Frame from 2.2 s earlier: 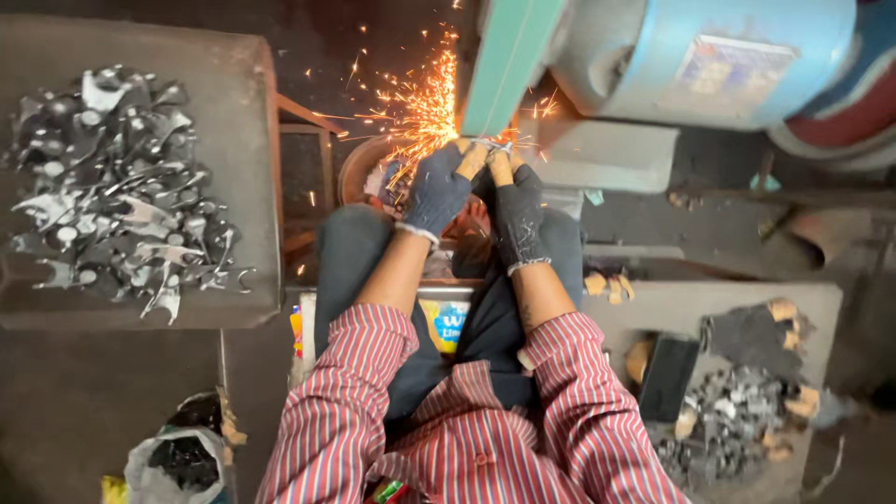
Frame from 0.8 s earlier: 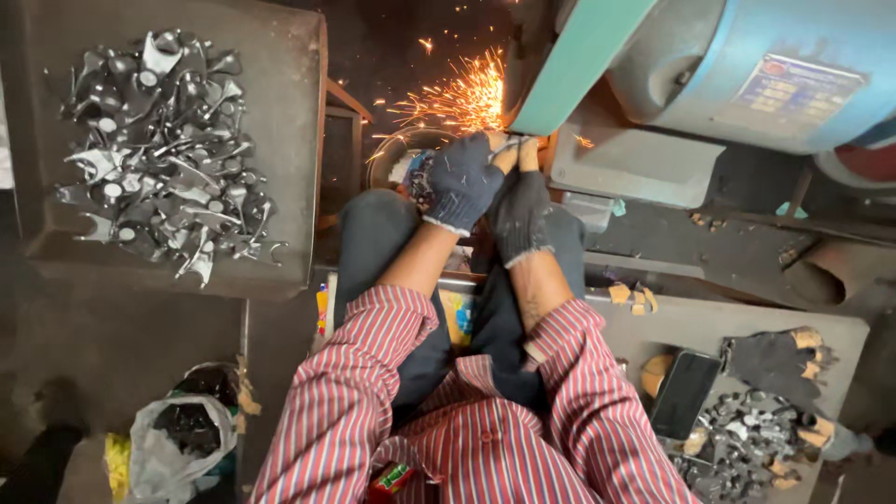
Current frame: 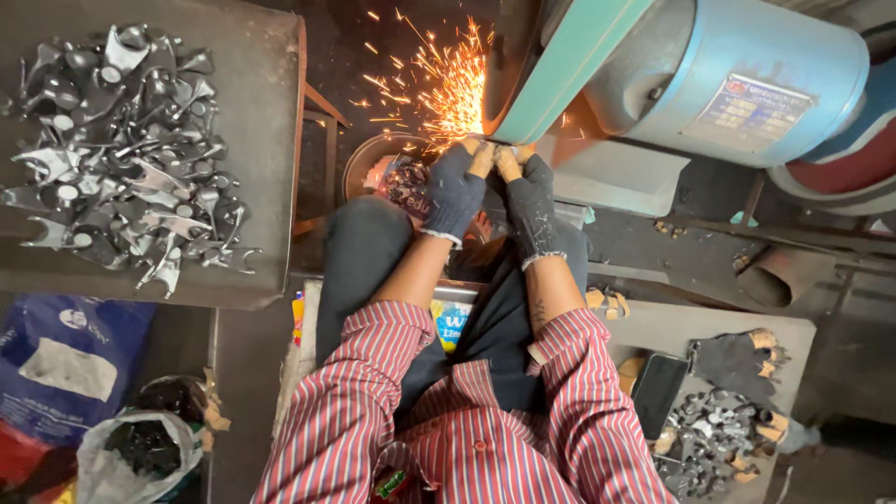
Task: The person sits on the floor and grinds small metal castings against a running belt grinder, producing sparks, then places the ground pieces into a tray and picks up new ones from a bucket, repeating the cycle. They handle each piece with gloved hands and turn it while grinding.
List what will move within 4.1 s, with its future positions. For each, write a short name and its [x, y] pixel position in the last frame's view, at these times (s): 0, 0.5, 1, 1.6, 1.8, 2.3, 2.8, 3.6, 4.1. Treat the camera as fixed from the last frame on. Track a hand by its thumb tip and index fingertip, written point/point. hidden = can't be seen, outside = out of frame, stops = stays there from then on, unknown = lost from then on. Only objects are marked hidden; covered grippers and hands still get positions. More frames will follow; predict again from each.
forked metal casting: [497, 144] [515, 149] [520, 160] [499, 170] [494, 160] [497, 235] [492, 166] [487, 152] [527, 161]
left hand: [489, 140]/[486, 139] [513, 149]/[507, 150] [513, 176]/[510, 166] [511, 180]/[521, 153] [506, 181]/[515, 153] [517, 271]/[516, 204] [499, 155]/[512, 162] [477, 163]/[475, 158] [531, 186]/[509, 174]
right hand: [500, 144]/[492, 142] [526, 145]/[511, 144] [527, 172]/[524, 162] [489, 183]/[488, 149] [488, 155]/[476, 145] [506, 233]/[477, 224] [481, 171]/[479, 147] [488, 161]/[478, 167] [543, 153]/[527, 158]

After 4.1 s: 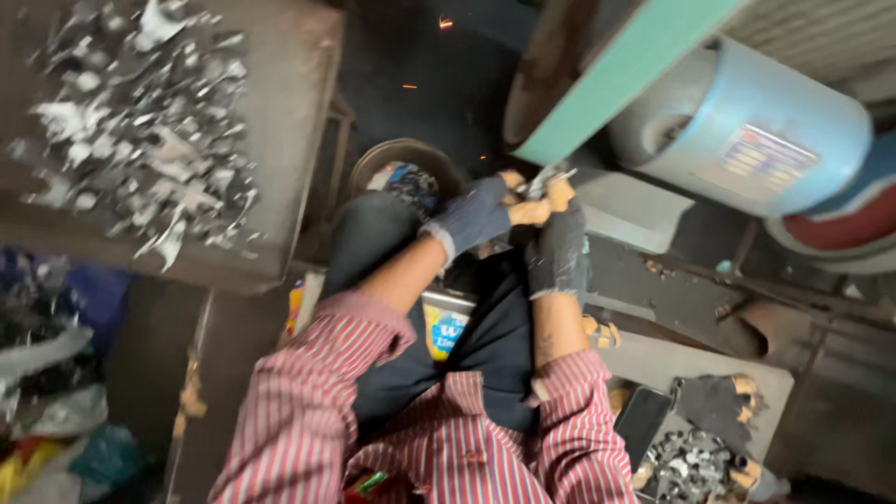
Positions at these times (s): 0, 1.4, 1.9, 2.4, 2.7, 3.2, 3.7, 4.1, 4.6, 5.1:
forked metal casting: hidden [495, 262] [507, 245] [506, 175] [513, 218] hidden hidden hidden hidden hidden
forked metal casting: hidden hidden hidden hidden hidden hidden [510, 260] [512, 183] [505, 194] hidden
left hand: [542, 208]/[521, 194] [482, 307]/[486, 235] [498, 280]/[517, 222] [523, 195]/[531, 165] [406, 180]/[410, 134] [378, 194]/[367, 176] [505, 311]/[518, 255] [518, 206]/[531, 175] [463, 233]/[462, 184] [215, 151]/[203, 124]
right hand: [557, 178]/[541, 181] [486, 261]/[476, 264] [509, 284]/[526, 228] [510, 182]/[509, 163] [483, 234]/[493, 199] [410, 247]/[443, 197] [481, 271]/[474, 273] [506, 197]/[502, 166] [511, 222]/[528, 192] [412, 275]/[424, 231]

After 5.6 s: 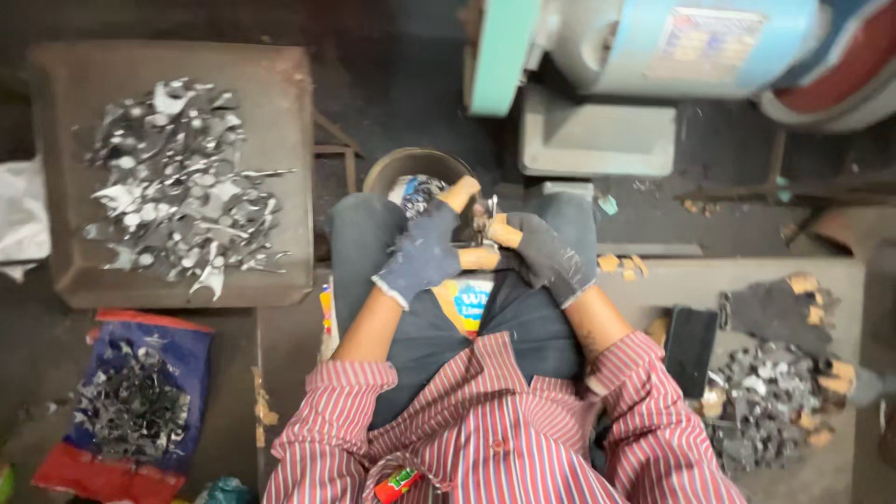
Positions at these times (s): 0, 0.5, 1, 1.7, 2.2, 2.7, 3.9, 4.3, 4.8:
forked metal casting: [490, 218] [490, 147] [493, 162] hidden hidden hidden hidden hidden hidden
forked metal casting: hidden hidden hidden [449, 187] [500, 172] [488, 150] hidden hidden hidden
forked metal casting: hidden hidden hidden hidden hidden hidden [485, 218] [498, 175] [490, 150]
left hand: [493, 254]/[483, 194] [503, 168]/[495, 152] [488, 185]/[493, 148] [440, 204]/[432, 166] [501, 205]/[511, 177] [499, 158]/[511, 140] [482, 264]/[463, 193] [503, 209]/[509, 180] [509, 170]/[516, 136]
right hand: [488, 221]/[469, 225] [474, 168]/[468, 142] [478, 180]/[474, 139] [450, 203]/[445, 187] [510, 185]/[505, 150] [481, 157]/[474, 138] [484, 231]/[478, 241] [493, 209]/[490, 152] [481, 152]/[477, 129]

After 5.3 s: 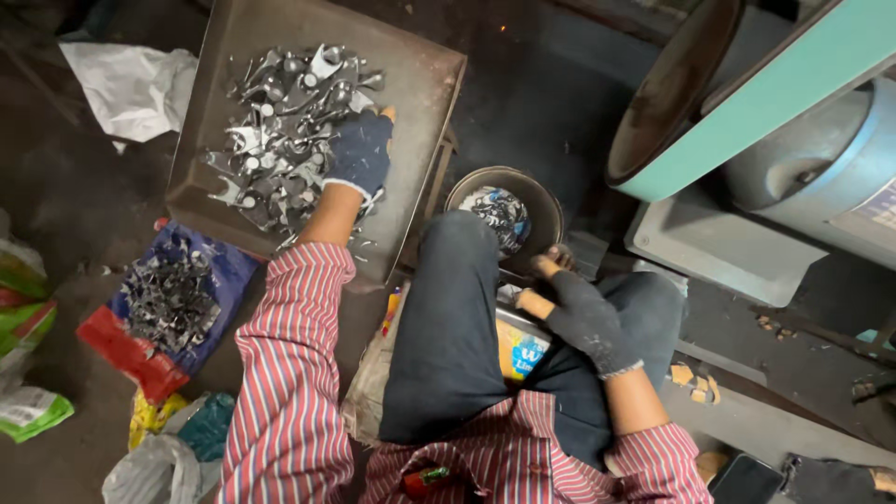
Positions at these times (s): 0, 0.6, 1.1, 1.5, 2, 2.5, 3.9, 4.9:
forked metal casting: hidden [580, 281] [622, 228] [613, 215] hidden hidden hidden hidden
forked metal casting: hidden hidden hidden hidden hidden [434, 106] [580, 305] [599, 233]
left hand: [385, 130]/[386, 110] [574, 328]/[570, 267] [622, 259]/[637, 240] [617, 232]/[633, 214] [367, 169]/[360, 175] [419, 162]/[407, 139] [578, 345]/[595, 288] [564, 263]/[582, 206]
right hand: [522, 297]/[540, 257] [594, 300]/[564, 291] [605, 251]/[610, 218] [604, 225]/[606, 201] [538, 288]/[553, 256] [499, 275]/[517, 237] [578, 303]/[554, 292] [600, 256]/[625, 231]

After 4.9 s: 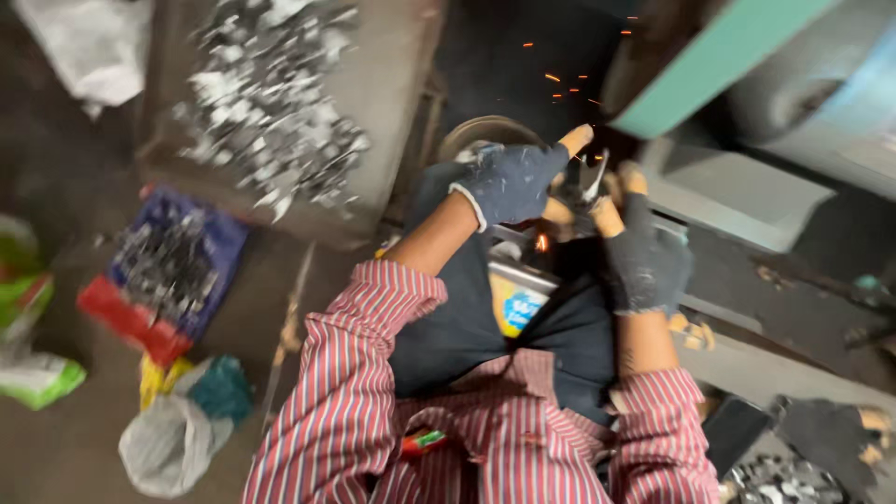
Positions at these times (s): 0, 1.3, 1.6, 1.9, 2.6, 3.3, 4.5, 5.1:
forked metal casting: hidden [565, 208] [600, 143] [607, 143] [648, 157] [584, 232] [612, 144] [596, 183]
left hand: [558, 214]/[578, 151] [561, 220]/[562, 203] [583, 170]/[577, 160] [588, 154]/[592, 152] [644, 175]/[643, 177] [578, 206]/[581, 198] [611, 156]/[605, 145] [605, 203]/[604, 188]
right hand: [596, 204]/[623, 177] [582, 204]/[566, 198] [626, 126]/[595, 125] [618, 144]/[607, 136] [671, 168]/[657, 159] [588, 215]/[577, 209] [615, 145]/[609, 149] [612, 177]/[600, 169]

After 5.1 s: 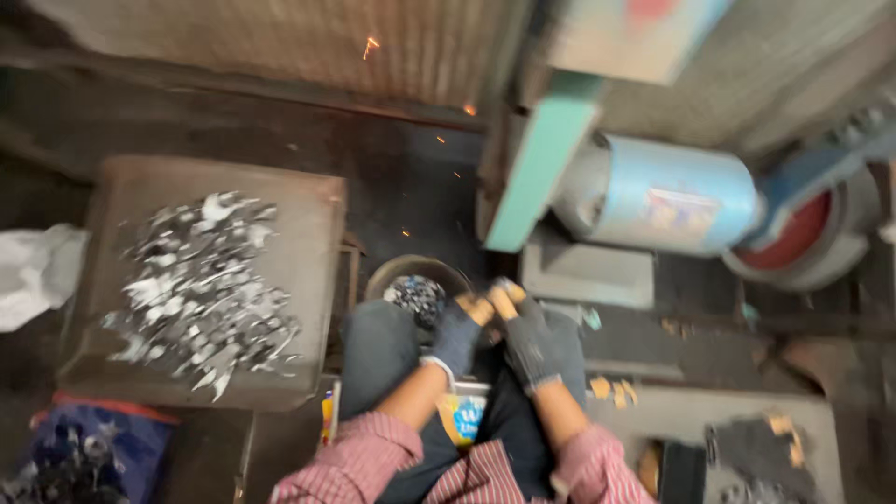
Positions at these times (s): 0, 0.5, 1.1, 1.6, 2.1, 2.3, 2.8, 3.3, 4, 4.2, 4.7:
forked metal casting: [489, 294] [505, 311] [517, 314] [516, 321] [516, 321] [516, 322] [516, 328] [510, 314] [488, 268] [484, 261] [499, 262]
left hand: [501, 307]/[497, 296] [506, 322]/[517, 322] [525, 327]/[533, 327] [526, 339]/[535, 336] [525, 341]/[535, 340] [524, 346]/[531, 341] [520, 357]/[527, 352] [514, 335]/[523, 332] [486, 281]/[496, 280] [478, 265]/[483, 258] [494, 261]/[490, 264]
right hand: [497, 287]/[488, 283] [513, 317]/[509, 320] [519, 318]/[513, 327] [515, 312]/[516, 325] [512, 312]/[514, 321] [509, 312]/[508, 324] [513, 315]/[520, 309] [505, 308]/[507, 327] [498, 266]/[491, 266] [483, 257]/[478, 258] [502, 255]/[494, 252]

